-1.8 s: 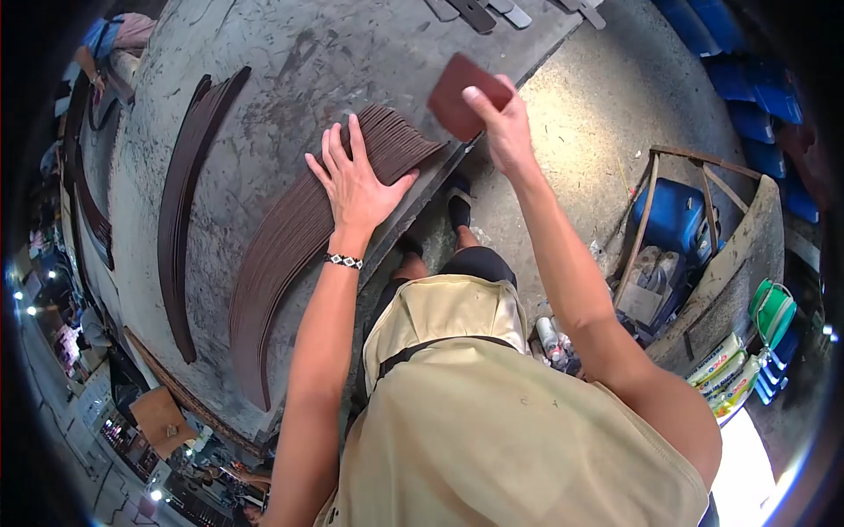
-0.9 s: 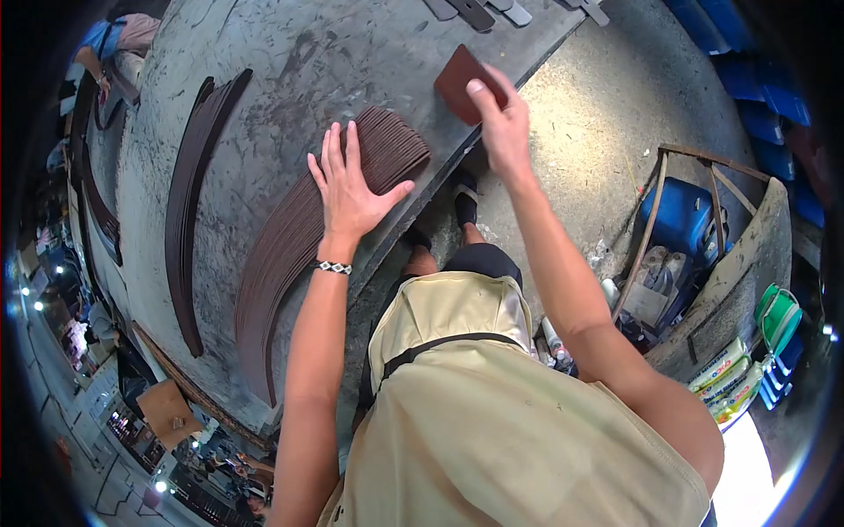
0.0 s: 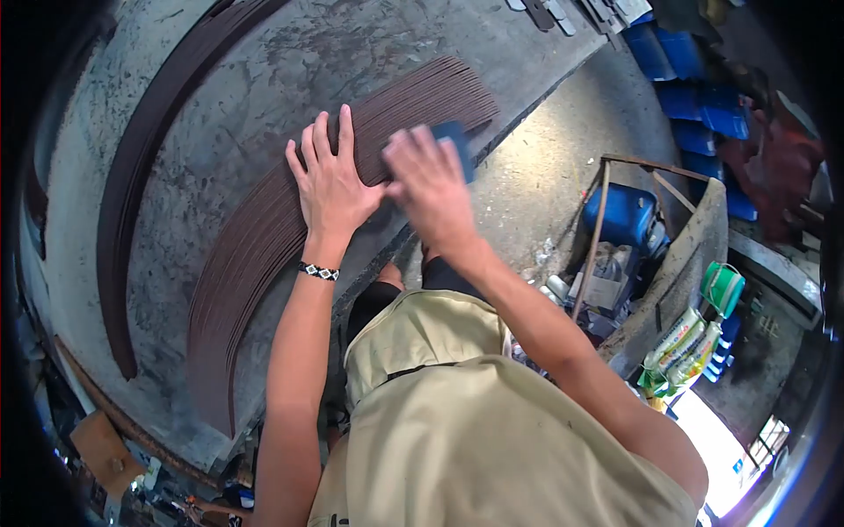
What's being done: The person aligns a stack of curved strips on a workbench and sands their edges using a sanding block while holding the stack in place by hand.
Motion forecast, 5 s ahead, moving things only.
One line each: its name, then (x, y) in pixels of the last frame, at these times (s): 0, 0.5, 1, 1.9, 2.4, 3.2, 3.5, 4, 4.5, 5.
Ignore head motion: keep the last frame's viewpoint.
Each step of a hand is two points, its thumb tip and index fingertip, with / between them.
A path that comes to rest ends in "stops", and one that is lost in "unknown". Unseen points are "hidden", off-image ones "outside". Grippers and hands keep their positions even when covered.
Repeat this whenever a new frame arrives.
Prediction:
red and blue sanding pad: (435, 155) (496, 132) (428, 174) (391, 195) (372, 207) (384, 194) (381, 205) (432, 151) (428, 136) (425, 121)
stack of curved brown strips: (280, 211) (275, 213) (271, 216) (272, 222) (255, 245) (250, 250) (248, 253) (254, 246) (265, 225) (317, 178)
left hand: (386, 172)/(344, 104) (390, 174)/(343, 105) (385, 171)/(339, 108) (398, 176)/(341, 105) (343, 200)/(304, 139) (345, 196)/(296, 141) (345, 201)/(292, 144) (352, 202)/(294, 145) (350, 200)/(293, 143) (527, 138)/(506, 79)
right hand: (399, 186)/(389, 153) (451, 143)/(451, 114) (388, 194)/(383, 161) (500, 107)/(499, 87) (335, 245)/(323, 212) (356, 229)/(338, 196) (347, 233)/(333, 199) (401, 182)/(382, 155) (562, 116)/(564, 100) (584, 96)/(587, 78)

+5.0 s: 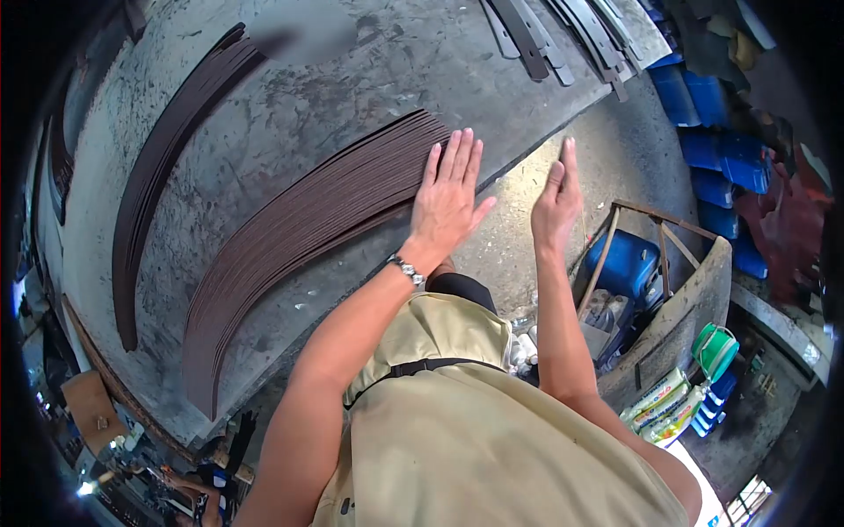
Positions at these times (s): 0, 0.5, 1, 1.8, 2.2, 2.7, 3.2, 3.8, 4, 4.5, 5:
red and blue sanding pad: (392, 181) (391, 166) (446, 138) (380, 172) (401, 167) (428, 146) (431, 152) (453, 150) (470, 145) (432, 176) (458, 184)
stack of curved brown strips: (293, 227) (305, 215) (317, 205) (318, 212) (321, 210) (323, 213) (329, 207) (314, 207) (314, 204) (312, 205) (325, 201)
left hand: (495, 201)/(477, 141) (340, 61)/(406, 88) (340, 59)/(409, 76) (340, 57)/(406, 77) (340, 56)/(408, 79) (339, 60)/(407, 79) (345, 59)/(412, 81) (413, 200)/(382, 124) stops
right hand: (558, 162)/(567, 140) (346, 198)/(343, 162) (406, 145)/(417, 110) (335, 212)/(330, 177) (356, 192)/(353, 160) (376, 152)/(383, 121) (389, 172)/(390, 143) (404, 167)/(407, 136) (433, 160)/(433, 131) (390, 210)/(387, 177) (416, 205)/(408, 172)

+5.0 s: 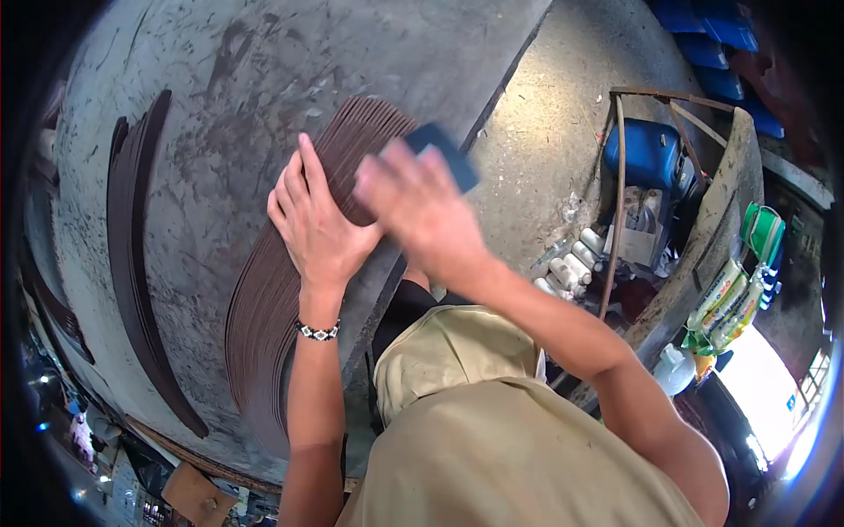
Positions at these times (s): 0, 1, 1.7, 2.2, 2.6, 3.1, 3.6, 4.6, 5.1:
red and blue sanding pad: (430, 165) (504, 77) (429, 117) (423, 74) (429, 31) (476, 38) (475, 54) (399, 80) (393, 108)
stack of curved brown strips: (283, 263) (319, 219) (315, 219) (303, 245) (291, 257) (285, 271) (281, 266) (291, 243) (289, 249)
left hand: (382, 204)/(303, 135) (385, 216)/(313, 129) (415, 177)/(326, 107) (425, 168)/(324, 106) (424, 165)/(322, 102) (404, 181)/(321, 110) (405, 181)/(319, 113) (397, 181)/(310, 118) (395, 183)/(310, 118)
right hand: (390, 212)/(360, 182) (537, 60)/(519, 46) (440, 116)/(425, 89) (436, 63)/(404, 73) (429, 25)/(401, 20) (511, 15)/(466, 7) (513, 28)/(463, 21) (405, 106)/(370, 90) (419, 129)/(380, 128)

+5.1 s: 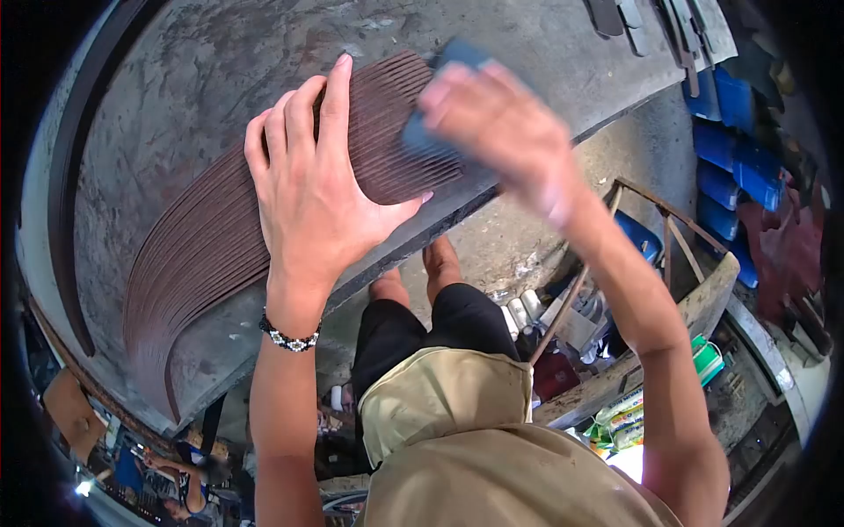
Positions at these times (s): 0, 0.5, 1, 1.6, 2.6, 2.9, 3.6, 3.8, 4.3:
red and blue sanding pad: (455, 100) (417, 130) (529, 60) (510, 93) (537, 103) (523, 117) (521, 49) (405, 106) (429, 25)
stack of curved brown strips: (235, 217) (230, 218) (231, 219) (242, 212) (236, 217) (236, 217) (226, 217) (229, 215) (217, 232)
left hand: (402, 188)/(353, 52) (401, 186)/(348, 56) (400, 186)/(350, 58) (402, 187)/(356, 53) (399, 185)/(348, 58) (397, 191)/(351, 61) (403, 187)/(330, 57) (404, 185)/(329, 54) (403, 186)/(304, 39)
right hand: (467, 140)/(428, 115) (428, 178)/(378, 160) (523, 97)/(498, 72) (504, 125)/(478, 101) (528, 138)/(510, 115) (532, 146)/(500, 121) (516, 99)/(490, 65) (434, 137)/(381, 123) (463, 58)/(424, 24)

